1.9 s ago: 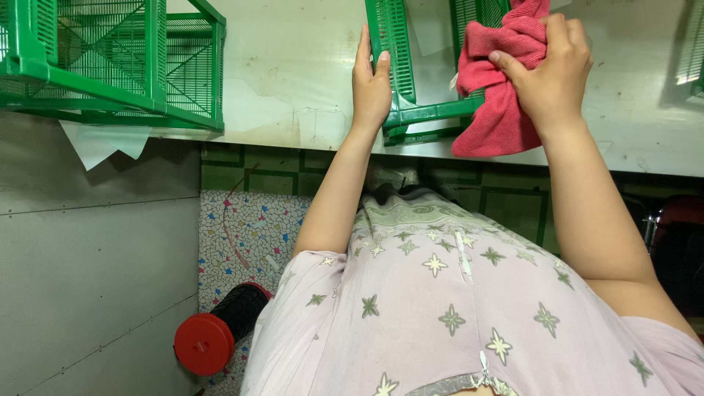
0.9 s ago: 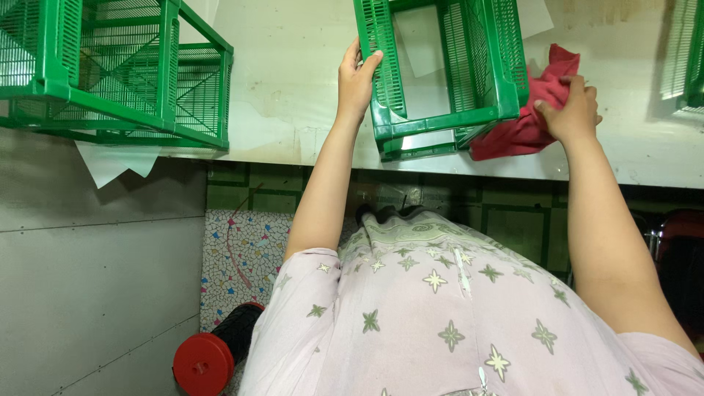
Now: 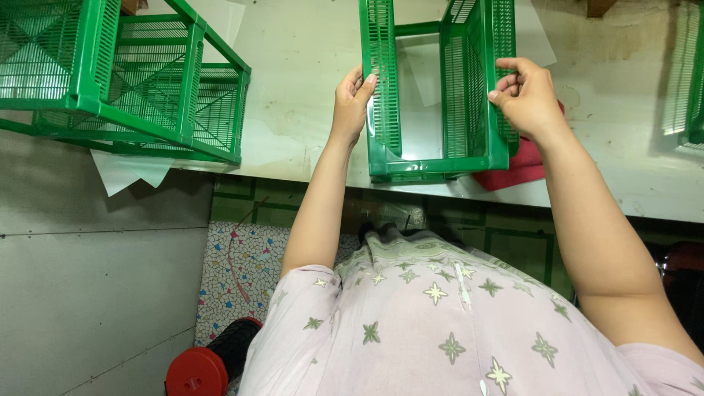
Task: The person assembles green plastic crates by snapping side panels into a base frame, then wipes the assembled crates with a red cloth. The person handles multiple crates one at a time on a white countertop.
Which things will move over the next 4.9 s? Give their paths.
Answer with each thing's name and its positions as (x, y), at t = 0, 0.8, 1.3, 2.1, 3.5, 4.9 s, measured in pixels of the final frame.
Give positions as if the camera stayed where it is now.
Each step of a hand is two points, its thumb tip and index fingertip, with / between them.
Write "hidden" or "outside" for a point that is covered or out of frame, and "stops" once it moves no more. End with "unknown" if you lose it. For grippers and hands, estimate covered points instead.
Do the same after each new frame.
tall green plastic crate rack: (440, 86) (448, 81) (459, 71) (455, 70) (446, 73) (429, 89)
left hand: (374, 76)/(377, 60) (378, 123)/(372, 103) (379, 143)/(375, 128) (354, 130)/(348, 86) (391, 36)/(381, 9) (326, 103)/(320, 105)
right hand: (492, 94)/(497, 64) (480, 142)/(495, 129) (470, 149)/(478, 143) (444, 181)/(450, 159) (402, 110)/(407, 88) (463, 103)/(473, 93)

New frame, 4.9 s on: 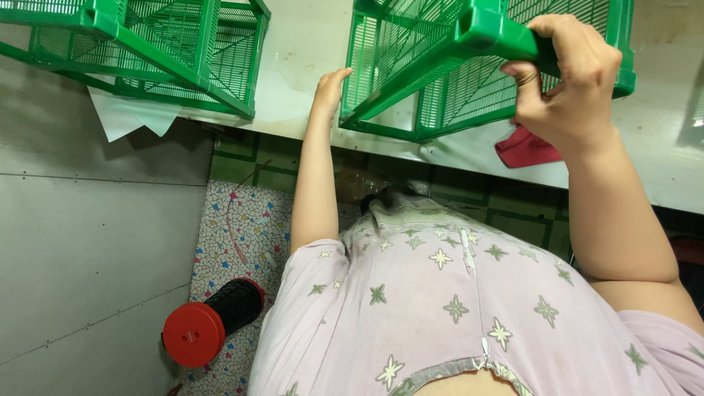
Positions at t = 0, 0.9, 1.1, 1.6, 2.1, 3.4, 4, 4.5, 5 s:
tall green plastic crate rack: (468, 55) (390, 62) (384, 64) (373, 61) (368, 47) stops
left hand: (347, 69)/(339, 72) (309, 76)/(262, 44) (306, 75)/(259, 40) (300, 76)/(256, 40) (324, 63)/(281, 19) (598, 161)/(625, 119) (626, 154)/(664, 113) (647, 105)/(695, 59) (641, 123)/(670, 94)
right hand: (517, 63)/(534, 50) (488, 104)/(499, 97) (473, 119)/(479, 105) (466, 136)/(466, 117) (468, 142)/(483, 116) (606, 204)/(639, 185) (653, 196)/(689, 180) (681, 154)/outside (663, 184)/(672, 157)

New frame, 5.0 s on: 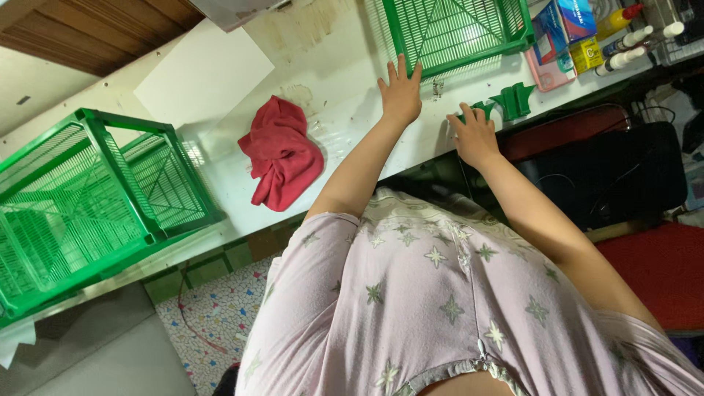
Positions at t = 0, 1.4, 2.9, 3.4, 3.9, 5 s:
shallow green plastic crate: (456, 26) (410, 74) (332, 133) (325, 129) (328, 131) (331, 136)
small green plastic connector: (466, 113) (466, 113) (466, 113) (466, 113) (443, 131) (410, 152)
left hand: (411, 98)/(415, 65) (364, 135)/(365, 120) (331, 157)/(308, 128) (321, 160)/(297, 133) (323, 161)/(297, 138) (325, 159)/(300, 139)
right hand: (458, 140)/(449, 116) (441, 130)/(440, 96) (379, 171)/(365, 140) (439, 137)/(448, 120) (454, 144)/(460, 127) (421, 132)/(431, 140)

